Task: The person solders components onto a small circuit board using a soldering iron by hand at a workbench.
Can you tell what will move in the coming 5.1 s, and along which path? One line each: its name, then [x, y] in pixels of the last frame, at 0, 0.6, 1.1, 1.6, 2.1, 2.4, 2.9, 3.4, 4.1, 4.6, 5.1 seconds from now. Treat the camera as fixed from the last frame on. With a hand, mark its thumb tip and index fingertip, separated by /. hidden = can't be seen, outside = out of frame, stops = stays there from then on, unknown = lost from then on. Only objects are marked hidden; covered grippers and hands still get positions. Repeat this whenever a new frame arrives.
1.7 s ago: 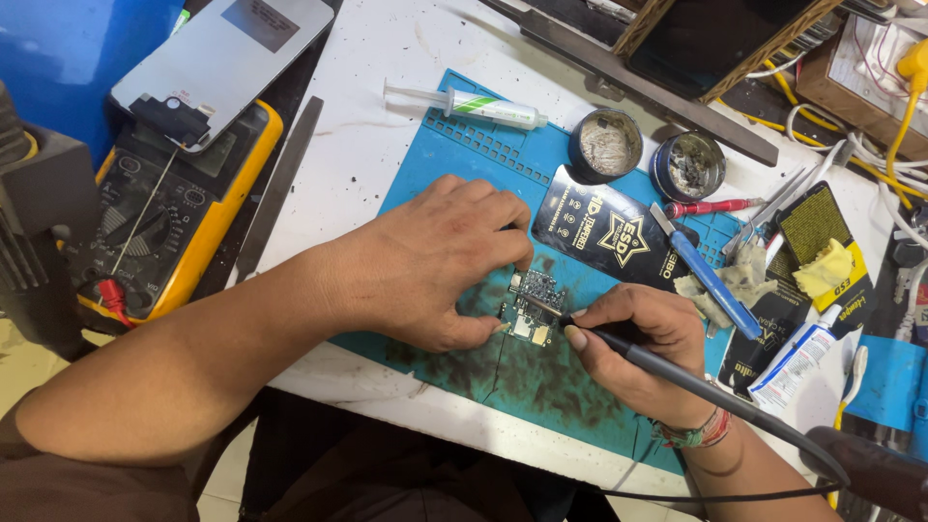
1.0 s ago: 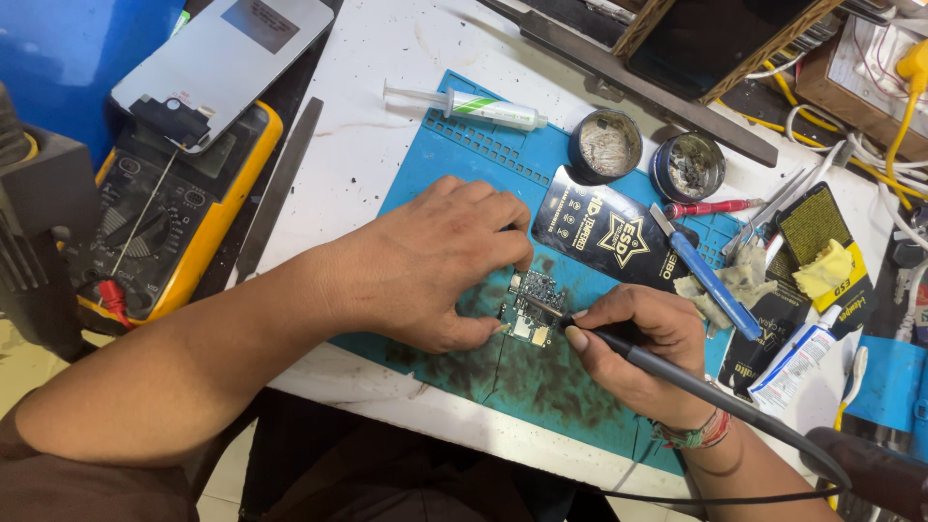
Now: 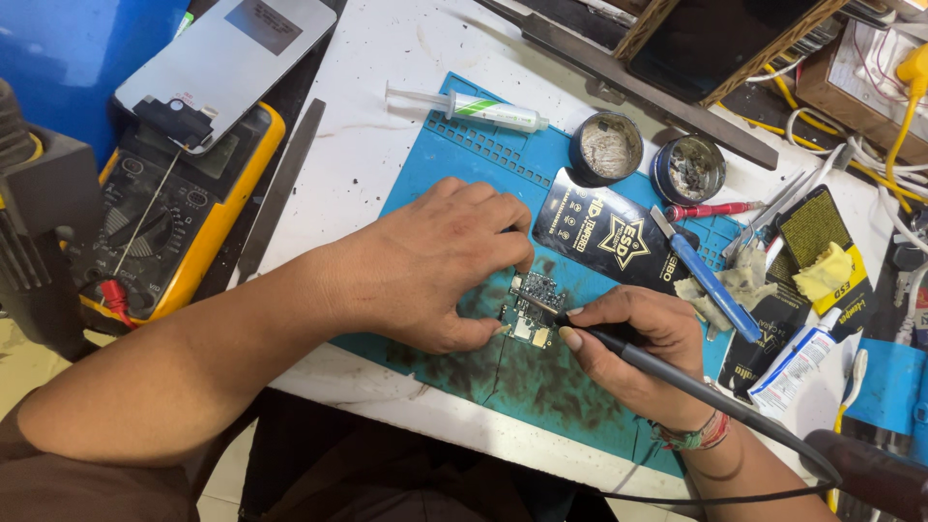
black and grey soldering iron: [679, 378] [678, 377] [684, 379] [677, 377] [683, 379] [683, 378] [684, 379] [683, 378] [679, 378] [683, 381] [717, 373]
left hand: [488, 331]/[513, 273] [487, 330]/[512, 274] [488, 329]/[513, 272] [488, 330]/[513, 271] [487, 330]/[513, 273] [488, 330]/[514, 271] [487, 328]/[512, 271] [488, 329]/[513, 270] [488, 327]/[514, 271] [487, 328]/[513, 270] [498, 336]/[488, 281]
right hand: [571, 335]/[579, 324] [570, 336]/[578, 323] [572, 332]/[581, 323] [568, 335]/[576, 322] [573, 332]/[584, 325] [573, 333]/[583, 325] [575, 333]/[585, 326] [574, 332]/[583, 323] [571, 333]/[577, 324] [576, 333]/[584, 327] [629, 310]/[632, 304]

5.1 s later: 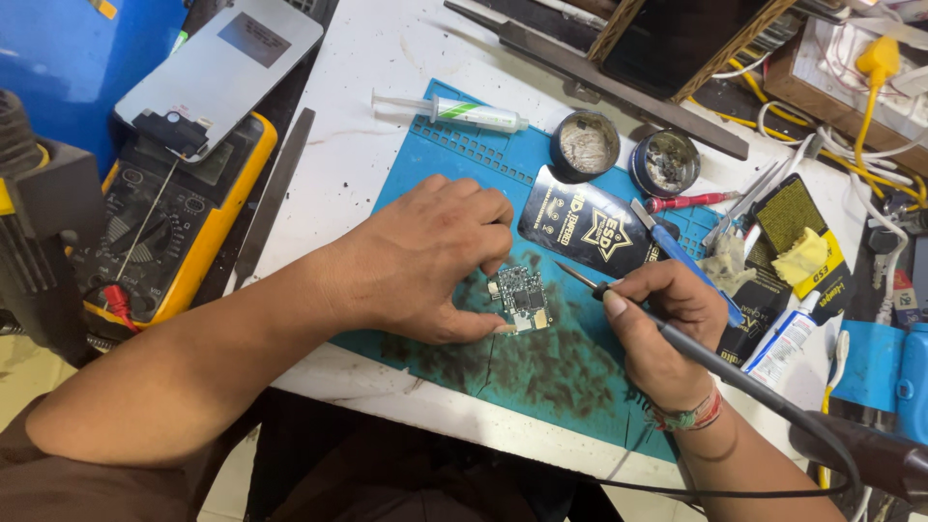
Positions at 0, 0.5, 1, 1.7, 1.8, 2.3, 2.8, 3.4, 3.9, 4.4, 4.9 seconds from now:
black and grey soldering iron: [706, 358] [725, 336] [708, 356] [674, 382] [673, 379] [666, 375] stops
small circuit board: [521, 299] [522, 306] [514, 277] stops
left hand: [491, 328]/[478, 276] [471, 340]/[532, 269] [490, 311]/[498, 239] [477, 309]/[489, 243] [480, 308]/[493, 240] stops
right hand: [619, 300]/[622, 294] [655, 257]/[669, 254] [618, 285]/[635, 273] [563, 340]/[581, 332] [564, 341]/[581, 331] [557, 338]/[574, 327] stops

